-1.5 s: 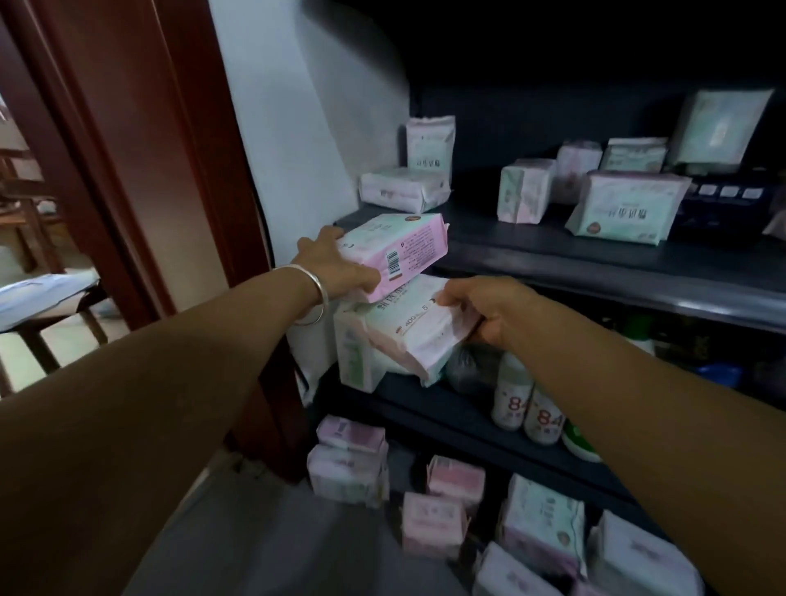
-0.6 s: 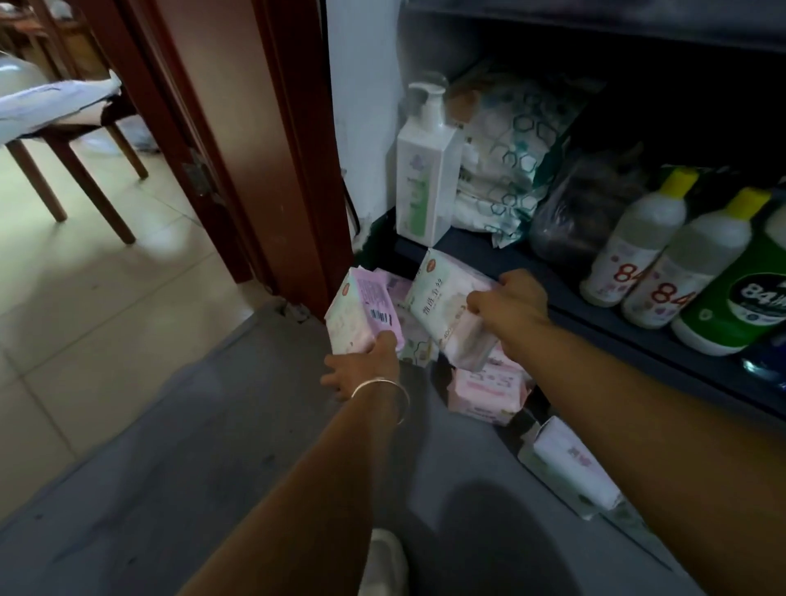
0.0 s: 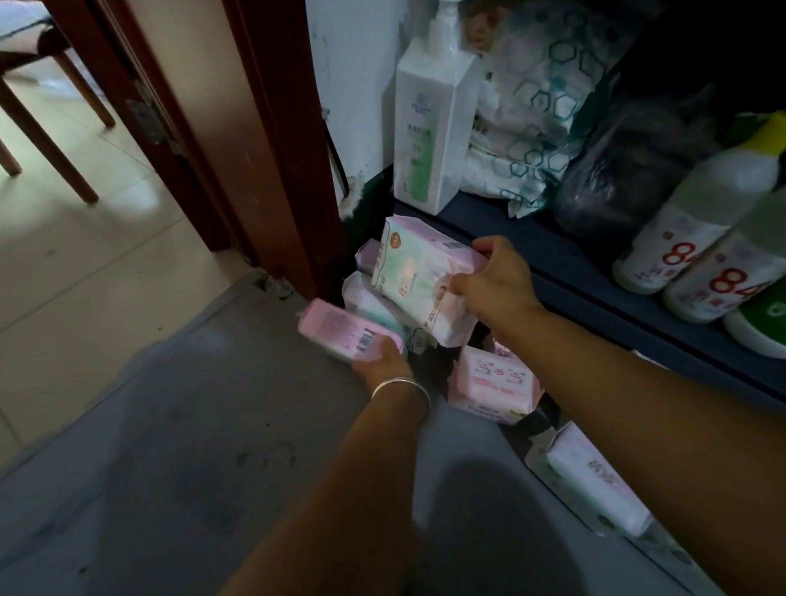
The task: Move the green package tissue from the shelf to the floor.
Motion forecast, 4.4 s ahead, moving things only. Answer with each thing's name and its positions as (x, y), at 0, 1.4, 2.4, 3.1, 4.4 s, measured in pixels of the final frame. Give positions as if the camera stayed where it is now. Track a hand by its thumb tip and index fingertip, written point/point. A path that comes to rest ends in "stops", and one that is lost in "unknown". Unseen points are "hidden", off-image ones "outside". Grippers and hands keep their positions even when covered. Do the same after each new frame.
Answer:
green tissue pack with pink barcode side: (425, 278) (401, 276) stops
left hand: (388, 344)/(369, 356) (418, 213)/(401, 187) outside outside outside
right hand: (453, 277)/(475, 240) (504, 217)/(507, 148) outside outside outside

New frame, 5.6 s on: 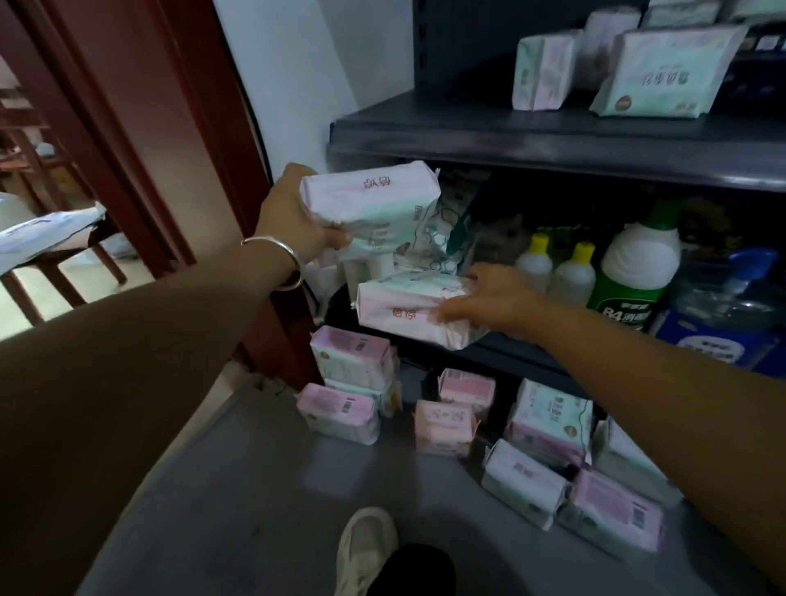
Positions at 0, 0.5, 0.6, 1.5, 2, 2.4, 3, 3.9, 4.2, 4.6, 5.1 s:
long green and white tissue pack: (371, 209) (331, 287) (326, 303) (337, 367) (340, 371) (341, 383) stops
long green and pale pink tissue pack: (415, 308) (425, 317) (420, 309) (370, 304) (367, 301) (360, 313) (354, 322) hidden hidden hidden hidden
left hand: (349, 243)/(321, 191) (306, 317)/(298, 274) (299, 327)/(297, 284) (310, 369)/(316, 329) (311, 386)/(346, 333) (308, 392)/(343, 346) (316, 392)/(349, 345) (441, 310)/(452, 270) (553, 238)/(565, 186) (651, 135)/(653, 81) (599, 59)/(589, 2)
right hand: (429, 314)/(459, 286) (428, 308)/(459, 299) (421, 303)/(453, 299) (382, 294)/(396, 303) (384, 287)/(394, 299) (378, 302)/(387, 318) (379, 330)/(379, 337) (498, 300)/(494, 281) (648, 226)/(635, 199) (783, 127)/outside (699, 80)/(749, 4)

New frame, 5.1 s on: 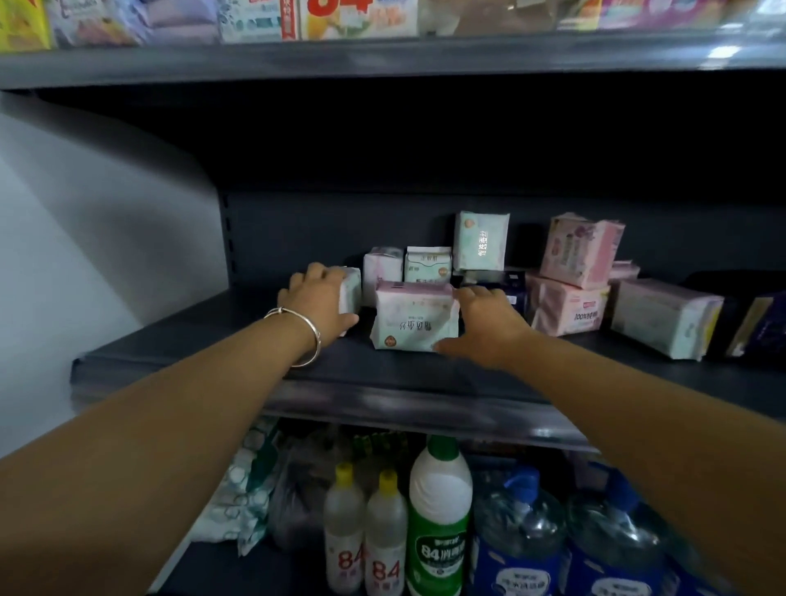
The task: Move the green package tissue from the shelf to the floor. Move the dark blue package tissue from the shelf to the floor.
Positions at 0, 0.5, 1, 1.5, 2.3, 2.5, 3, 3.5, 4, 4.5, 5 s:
green tissue pack with white side: (345, 295) (340, 302) (345, 287) (362, 396) outside outside outside outside stops
green tissue pack with pink top: (415, 317) (415, 318) (425, 305) (502, 480) outside outside outside outside stops
left hand: (356, 313)/(342, 268) (367, 295)/(324, 262) (362, 287)/(321, 253) (370, 414)/(329, 354) outside outside outside outside outside/(474, 534) (471, 356)/(459, 302) (422, 289)/(419, 248)
right hand: (430, 342)/(451, 284) (409, 324)/(424, 282) (418, 319)/(434, 272) (487, 490)/(495, 393) outside outside outside outside outside/(553, 536) (560, 361)/(546, 324) (487, 274)/(483, 250)

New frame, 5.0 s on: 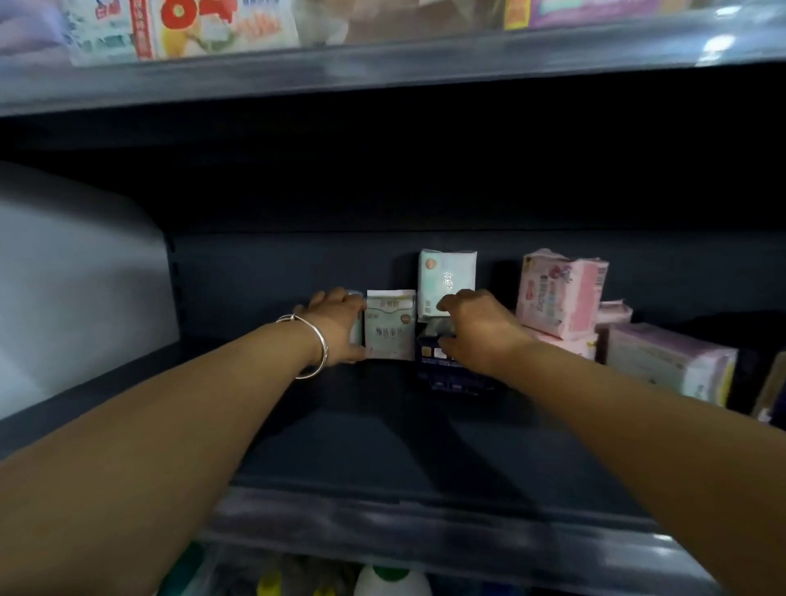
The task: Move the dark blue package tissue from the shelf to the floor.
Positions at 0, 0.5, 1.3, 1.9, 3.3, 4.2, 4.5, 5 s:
small green and pink tissue pack: (352, 322) (352, 322) (348, 323) (339, 333) hidden outside hidden hidden
square pale green tissue pack: (447, 281) (447, 281) (430, 285) (423, 280) hidden outside hidden hidden
left hand: (368, 348)/(366, 297) (368, 342)/(366, 289) (358, 331)/(338, 287) (343, 338)/(319, 298) unknown
right hand: (441, 329)/(439, 298) (428, 306)/(433, 253) (420, 299)/(421, 247) (421, 305)/(420, 248) unknown

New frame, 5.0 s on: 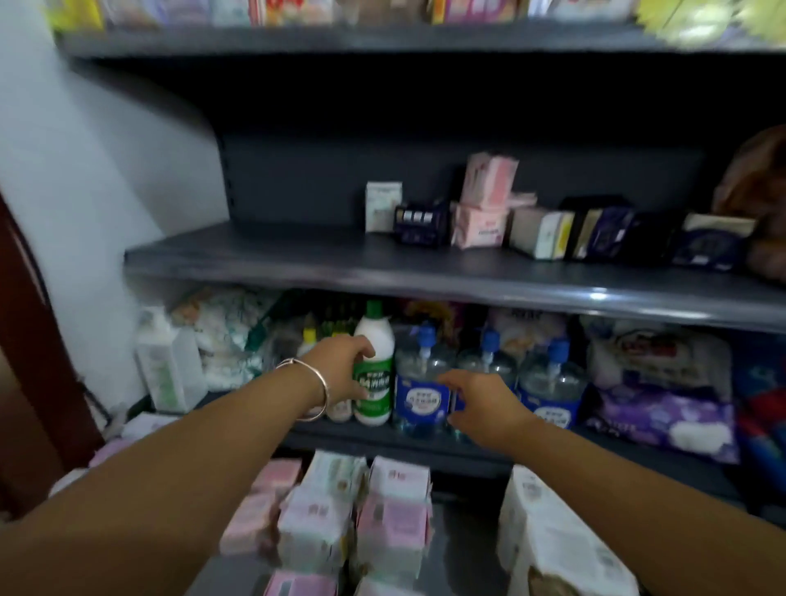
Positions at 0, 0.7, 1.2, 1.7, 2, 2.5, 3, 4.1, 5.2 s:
green tissue pack with white flap: (383, 206) (383, 206) (383, 206) (383, 206) (387, 201) (385, 199) (377, 191) (481, 202) (428, 290)
green tissue pack with pink top and yellow label: (540, 232) (540, 232) (540, 232) (540, 232) (540, 232) (540, 232) (531, 225) (531, 214) (497, 292)
left hand: (372, 380)/(377, 341) (410, 237)/(413, 208) (391, 208)/(402, 180) (390, 208)/(396, 179) (384, 205)/(389, 182) (382, 212)/(386, 181) (378, 210)/(366, 176) (466, 220)/(461, 183) (404, 326)/(387, 271)
right hand: (459, 402)/(442, 363) (470, 254)/(461, 231) (463, 219)/(455, 207) (467, 215)/(461, 201) (461, 219)/(455, 203) (488, 232)/(478, 218) (526, 220)/(535, 203) (529, 228)/(550, 207) (510, 301)/(523, 266)

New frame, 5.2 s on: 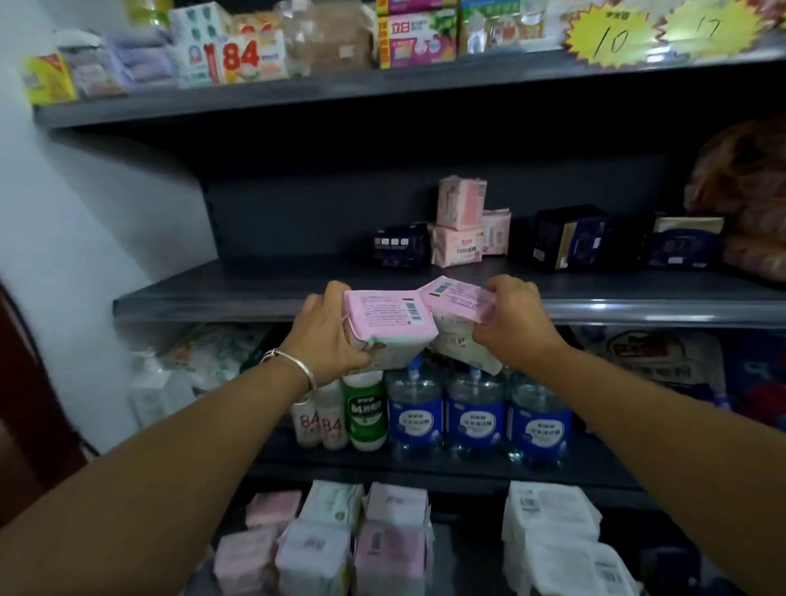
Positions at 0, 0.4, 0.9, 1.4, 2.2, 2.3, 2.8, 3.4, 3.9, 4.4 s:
green tissue pack with white flap: (388, 327) (312, 521) outside outside outside outside hidden hidden hidden hidden
green tissue pack with pink top and yellow label: (462, 320) (407, 486) outside outside outside outside hidden hidden hidden hidden
left hand: (371, 363)/(351, 310) (291, 547)/(292, 481) outside/(292, 592) outside/(288, 558) (353, 534)/(354, 464) (371, 506)/(373, 436) (454, 348)/(446, 312) (451, 257)/(440, 231) (463, 241)/(443, 207) (460, 247)/(436, 219)
right hand: (474, 328)/(485, 292) (424, 486)/(429, 435) outside/(414, 566) outside/(400, 581) (435, 549)/(432, 482) (447, 518)/(443, 452) (527, 350)/(516, 320) (487, 261)/(492, 241) (461, 218)/(486, 200) (446, 213)/(478, 208)

